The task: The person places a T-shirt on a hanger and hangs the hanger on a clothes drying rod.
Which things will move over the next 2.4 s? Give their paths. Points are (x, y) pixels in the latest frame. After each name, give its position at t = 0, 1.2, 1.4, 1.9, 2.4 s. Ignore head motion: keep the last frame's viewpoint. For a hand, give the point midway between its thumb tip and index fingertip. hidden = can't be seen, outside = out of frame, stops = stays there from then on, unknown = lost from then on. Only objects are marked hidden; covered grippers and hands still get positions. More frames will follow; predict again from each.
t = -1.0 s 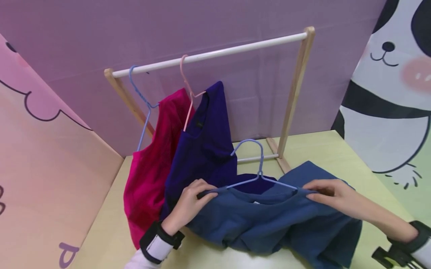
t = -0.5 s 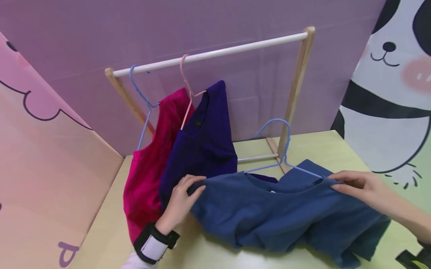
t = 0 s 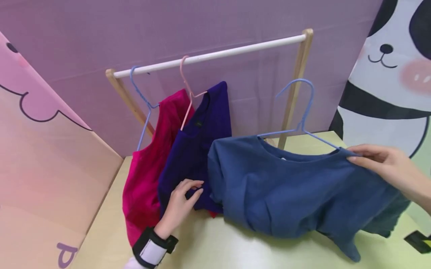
steel-blue T-shirt: (296, 191) (289, 151) (283, 151) (281, 154) (280, 154)
light blue hanger: (300, 128) (292, 72) (288, 77) (289, 81) (286, 82)
left hand: (204, 187) (208, 189) (209, 188) (212, 189) (216, 190)
right hand: (346, 155) (326, 103) (319, 107) (317, 113) (318, 112)

